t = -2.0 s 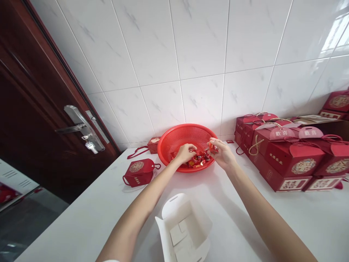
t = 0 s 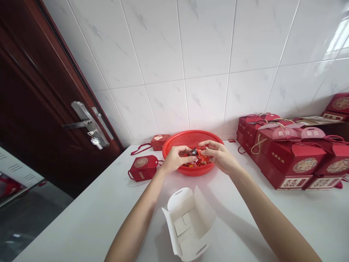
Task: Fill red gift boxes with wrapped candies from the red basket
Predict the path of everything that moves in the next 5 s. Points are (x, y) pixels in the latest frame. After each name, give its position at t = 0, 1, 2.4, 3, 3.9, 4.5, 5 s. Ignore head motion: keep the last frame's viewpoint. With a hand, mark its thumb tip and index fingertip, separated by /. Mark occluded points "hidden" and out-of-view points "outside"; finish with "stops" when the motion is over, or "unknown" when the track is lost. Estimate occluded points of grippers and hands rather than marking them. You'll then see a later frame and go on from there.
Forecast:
handful of red and dark wrapped candies: (198, 152) (186, 224) (195, 213) stops
red and white candy packet: hidden hidden (195, 139) (194, 150) (195, 156) (192, 157) (196, 164)
left hand: (199, 160)/(195, 156) (186, 192)/(178, 197) (207, 140)/(202, 145) (185, 140)/(194, 149) (186, 148)/(186, 145) (182, 144)/(187, 147) (189, 154)/(192, 159)
right hand: (201, 151)/(201, 145) (202, 235)/(188, 229) (217, 153)/(215, 148) (203, 150)/(200, 155) (193, 159)/(197, 151) (189, 157)/(194, 161) (193, 154)/(197, 158)

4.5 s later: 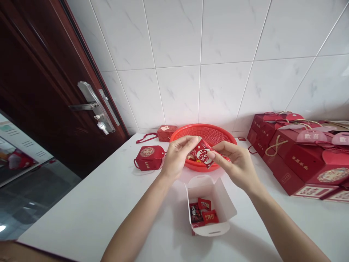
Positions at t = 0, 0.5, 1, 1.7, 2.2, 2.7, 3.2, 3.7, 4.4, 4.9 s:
red gift box with slotted flaps and white interior: (208, 208) (208, 208) (208, 208) (208, 208) (207, 214) (203, 220) (206, 221) (207, 217) (260, 213) outside
red and white candy packet: (203, 153) (207, 161) (200, 217) (200, 217) (200, 217) hidden hidden hidden hidden hidden
left hand: (199, 137)/(202, 142) (205, 150)/(206, 155) (189, 156)/(195, 140) (189, 162)/(199, 149) (193, 196)/(200, 185) (208, 201)/(210, 187) (208, 201)/(203, 197) (203, 208)/(202, 201) (224, 212)/(226, 194) (217, 201)/(217, 188)
right hand: (207, 153)/(210, 158) (211, 150)/(213, 155) (209, 168)/(207, 170) (219, 185)/(223, 184) (225, 202)/(225, 197) (213, 245)/(208, 214) (212, 204)/(215, 198) (205, 218)/(210, 199) (258, 209)/(263, 196) outside

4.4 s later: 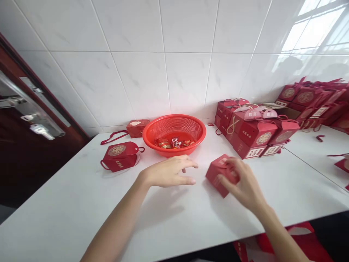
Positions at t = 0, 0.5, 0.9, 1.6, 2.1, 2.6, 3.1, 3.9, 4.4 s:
red gift box with slotted flaps and white interior: (222, 175) (279, 158) (278, 158) (279, 158) (271, 158) stops
red gift box with cord handles: (121, 156) (121, 156) (121, 156) (121, 156) (121, 156) (127, 157) (134, 159) (167, 182) (169, 181)
left hand: (197, 182)/(198, 169) (191, 177)/(192, 167) (190, 176)/(190, 167) (190, 177)/(190, 168) (191, 168)/(192, 159) (138, 157)/(131, 150) (115, 145)/(116, 153) (160, 161)/(165, 166) (159, 179)/(166, 162)
right hand: (221, 174)/(225, 164) (282, 148)/(286, 150) (276, 153)/(283, 146) (275, 150)/(284, 143) (229, 152)/(233, 158) (209, 174)/(214, 180) (205, 176)/(205, 177) (165, 193)/(177, 190) (179, 184)/(188, 176)

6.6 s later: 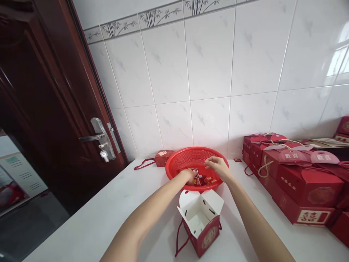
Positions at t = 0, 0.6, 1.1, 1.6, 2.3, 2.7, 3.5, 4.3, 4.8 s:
handful of yellow and red wrapped candies: hidden (199, 166) (199, 174) (196, 169) (191, 166) (191, 166) (195, 171) (192, 166) (193, 165)
left hand: (194, 194)/(199, 176) (201, 176)/(204, 166) (197, 175)/(196, 164) (197, 187)/(201, 171) (194, 187)/(205, 174) (197, 191)/(200, 186) (196, 158)/(199, 155) (192, 159)/(194, 162) (194, 169)/(195, 157)

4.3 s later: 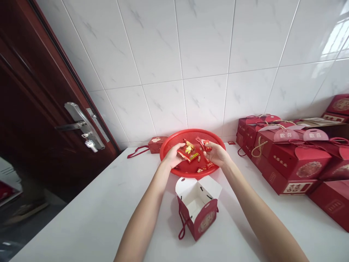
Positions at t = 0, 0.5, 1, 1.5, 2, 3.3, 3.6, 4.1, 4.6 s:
handful of yellow and red wrapped candies: (187, 151) (188, 150) (182, 147) (180, 154) (173, 156) (192, 211) (192, 211) (192, 211) hidden
small bunch of red wrapped candies: (206, 148) (203, 146) (204, 145) (203, 148) (190, 183) hidden hidden hidden hidden
left hand: (187, 144)/(189, 148) (190, 154)/(190, 142) (185, 150)/(179, 140) (185, 152)/(179, 140) (175, 150)/(175, 145) (184, 194)/(185, 186) (181, 204)/(186, 185) (186, 203)/(190, 184) (190, 203)/(188, 192)
right hand: (203, 144)/(203, 143) (194, 148)/(197, 149) (192, 146)/(195, 147) (193, 151)/(195, 153) (191, 182)/(195, 189) (197, 189)/(192, 182) (203, 196)/(199, 186) (201, 208)/(195, 195) (200, 207)/(197, 195)

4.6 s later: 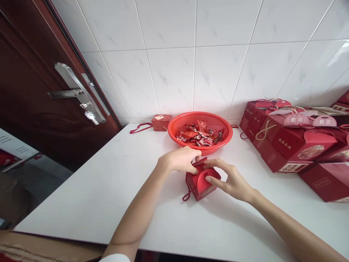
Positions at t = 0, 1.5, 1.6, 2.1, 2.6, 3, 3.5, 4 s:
red gift box with cord handles: (202, 180) (213, 176) (213, 177) (219, 178) (270, 187) (304, 178) (302, 177) (305, 180)
left hand: (196, 173)/(195, 164) (209, 170)/(210, 161) (208, 171)/(211, 161) (223, 155)/(226, 141) (236, 167)/(238, 150) (235, 169)/(237, 157) (235, 171)/(237, 159) (233, 173)/(235, 161)
right hand: (207, 176)/(203, 166) (227, 162)/(224, 157) (222, 165)/(218, 159) (222, 164)/(220, 161) (285, 160)/(283, 156) (322, 159)/(324, 158) (321, 158)/(320, 155) (315, 166)/(319, 164)

